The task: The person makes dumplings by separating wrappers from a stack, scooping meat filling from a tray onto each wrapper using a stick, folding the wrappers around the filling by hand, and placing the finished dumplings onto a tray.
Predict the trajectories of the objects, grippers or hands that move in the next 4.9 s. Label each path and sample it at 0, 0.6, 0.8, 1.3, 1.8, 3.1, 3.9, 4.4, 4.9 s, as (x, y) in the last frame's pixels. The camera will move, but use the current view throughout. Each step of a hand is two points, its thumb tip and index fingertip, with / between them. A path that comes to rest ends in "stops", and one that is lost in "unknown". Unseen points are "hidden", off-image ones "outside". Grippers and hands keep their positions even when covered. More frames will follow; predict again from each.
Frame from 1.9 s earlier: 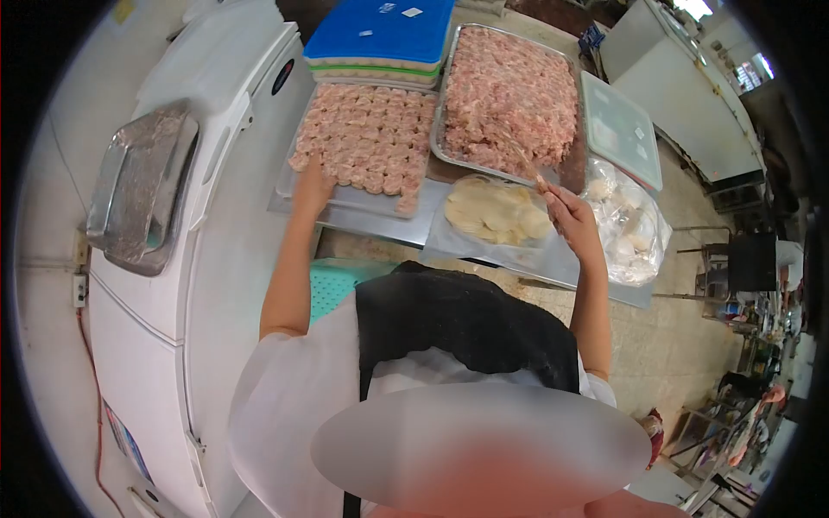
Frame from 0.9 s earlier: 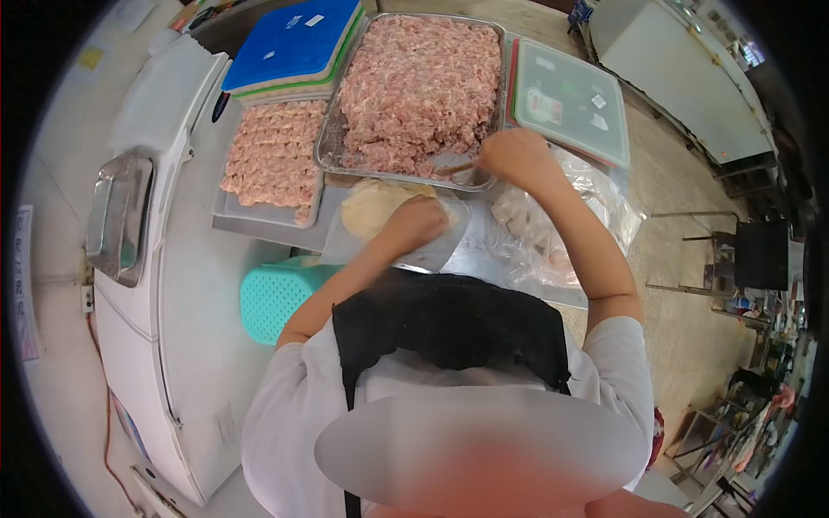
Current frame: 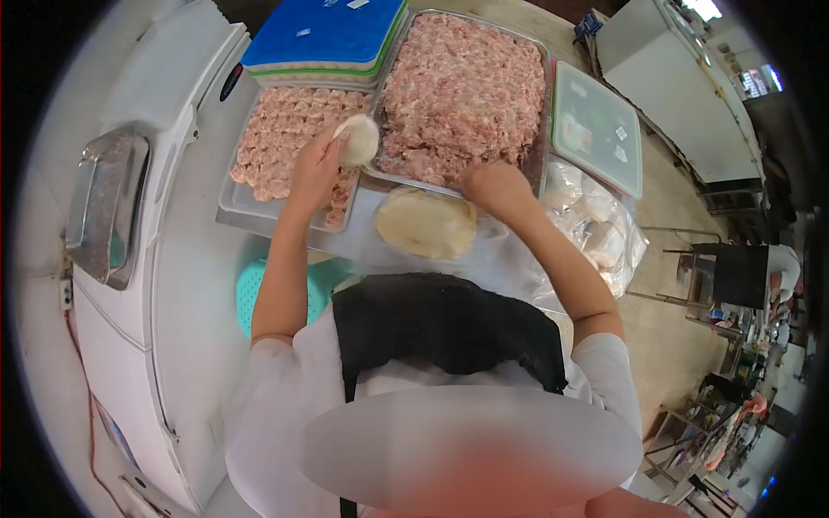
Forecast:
wooden filling stick: (483, 153) (461, 124) (453, 139) (491, 141) (509, 174) (413, 177) (429, 185) (498, 174) (508, 198)
round dumpling wrapper: (358, 139) (433, 97) (403, 113) (430, 109) (473, 161) (352, 163) (242, 194) hidden hidden
left hand: (346, 136)/(350, 128) (391, 68)/(437, 69) (363, 76)/(410, 78) (398, 79)/(426, 76) (489, 193)/(495, 158) (369, 186)/(371, 145) (252, 201)/(239, 173) (257, 191)/(252, 160) (446, 242)/(450, 226)
right hand: (470, 181)/(480, 185) (467, 142)/(467, 143) (482, 165)/(487, 151) (526, 167)/(523, 156) (536, 195)/(526, 183) (465, 208)/(458, 185) (435, 210)/(444, 192) (531, 196)/(536, 198) (536, 203)/(539, 202)

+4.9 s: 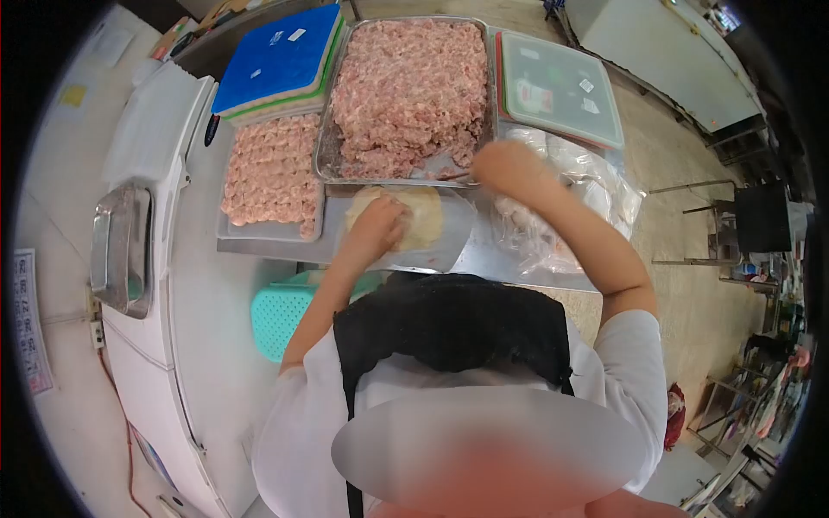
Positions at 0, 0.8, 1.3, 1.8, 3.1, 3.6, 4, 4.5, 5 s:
wooden filling stick: (456, 174) (462, 157) (396, 118) (395, 131) (468, 115) (422, 134) (364, 155) (383, 169) (361, 182)
round dumpling wrapper: hidden (350, 183) (348, 125) (355, 122) (381, 126) (386, 129) (320, 156) (217, 219) hidden
left hand: (405, 230)/(406, 214) (335, 171)/(346, 162) (321, 110)/(349, 98) (305, 98)/(350, 94) (400, 132)/(383, 99) (400, 146)/(395, 107) (337, 173)/(335, 144) (219, 226)/(206, 206) (220, 219)/(208, 194)
right hand: (485, 171)/(491, 171) (487, 161)/(497, 164) (408, 136)/(413, 147) (435, 149)/(427, 129) (500, 135)/(492, 125) (474, 151)/(473, 134) (410, 173)/(411, 157) (397, 201)/(400, 189) (372, 215)/(376, 201)

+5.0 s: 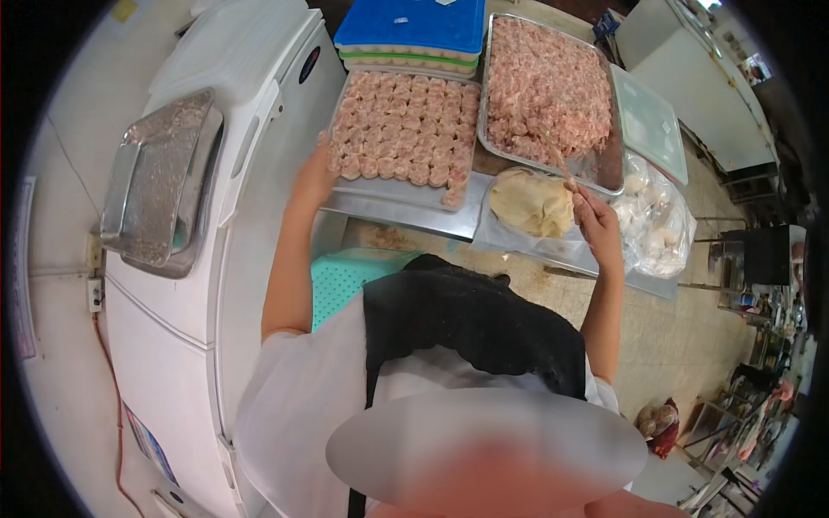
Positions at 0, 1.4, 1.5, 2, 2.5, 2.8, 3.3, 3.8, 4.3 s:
wooden filling stick: (562, 166) (559, 180) (561, 181) (552, 181) (486, 166) (413, 186) (400, 198) (419, 201) (446, 209)
left hand: (328, 164)/(321, 130) (363, 183)/(371, 157) (367, 186)/(378, 157) (331, 175)/(325, 135) (326, 171)/(327, 133) (320, 166)/(320, 130) (334, 179)/(337, 155) (371, 188)/(378, 171) (402, 190)/(409, 168)
right hand: (575, 198)/(567, 186) (570, 214)/(563, 203) (569, 214)/(562, 203) (560, 210)/(553, 201) (504, 192)/(504, 174) (453, 213)/(438, 188) (437, 219)/(427, 205) (453, 224)/(445, 213) (484, 230)/(476, 215)

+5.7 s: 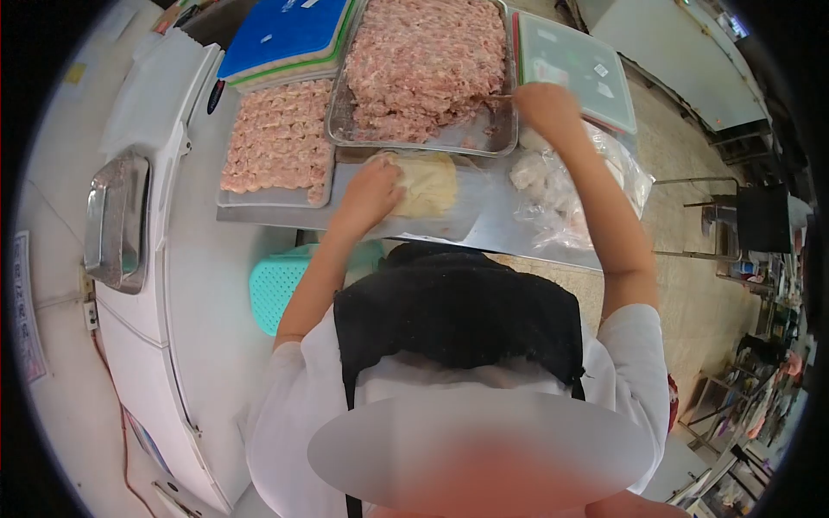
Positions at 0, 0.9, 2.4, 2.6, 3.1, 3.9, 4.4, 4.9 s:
wooden filling stick: (499, 97) hidden (417, 120) (416, 131) (435, 83) (470, 78) (467, 71) (457, 100)
round dumpling wrapper: hidden (393, 173) (383, 174) (367, 150) (391, 74) (411, 61) (416, 78) (423, 91)
left hand: (398, 192)/(398, 169) (392, 168)/(385, 161) (373, 168)/(372, 167) (353, 132)/(363, 127) (339, 61)/(381, 46) (424, 64)/(404, 25) (438, 93)/(430, 72) (446, 109)/(443, 73)
right hand: (520, 105)/(525, 108) (436, 141)/(443, 140) (418, 122)/(429, 126) (423, 132)/(434, 141) (451, 102)/(446, 92) (506, 94)/(505, 99) (512, 92)/(505, 77) (512, 120)/(502, 115)

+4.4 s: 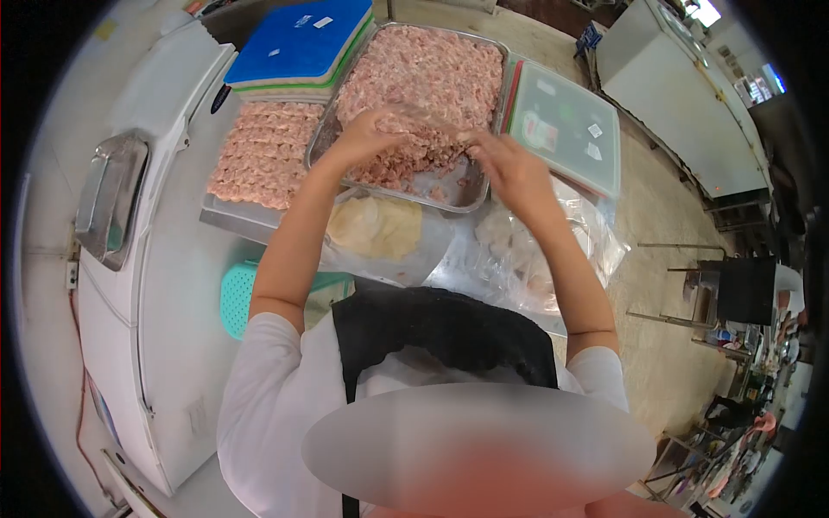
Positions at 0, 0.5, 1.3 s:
wooden filling stick: (438, 126) (418, 157) (334, 179)
round dumpling wrapper: (392, 124) (386, 145) (251, 166)
left hand: (409, 144)/(409, 119) (404, 166)/(410, 127) (263, 192)/(263, 167)
right hand: (479, 153)/(476, 135) (469, 184)/(464, 176) (359, 211)/(364, 189)

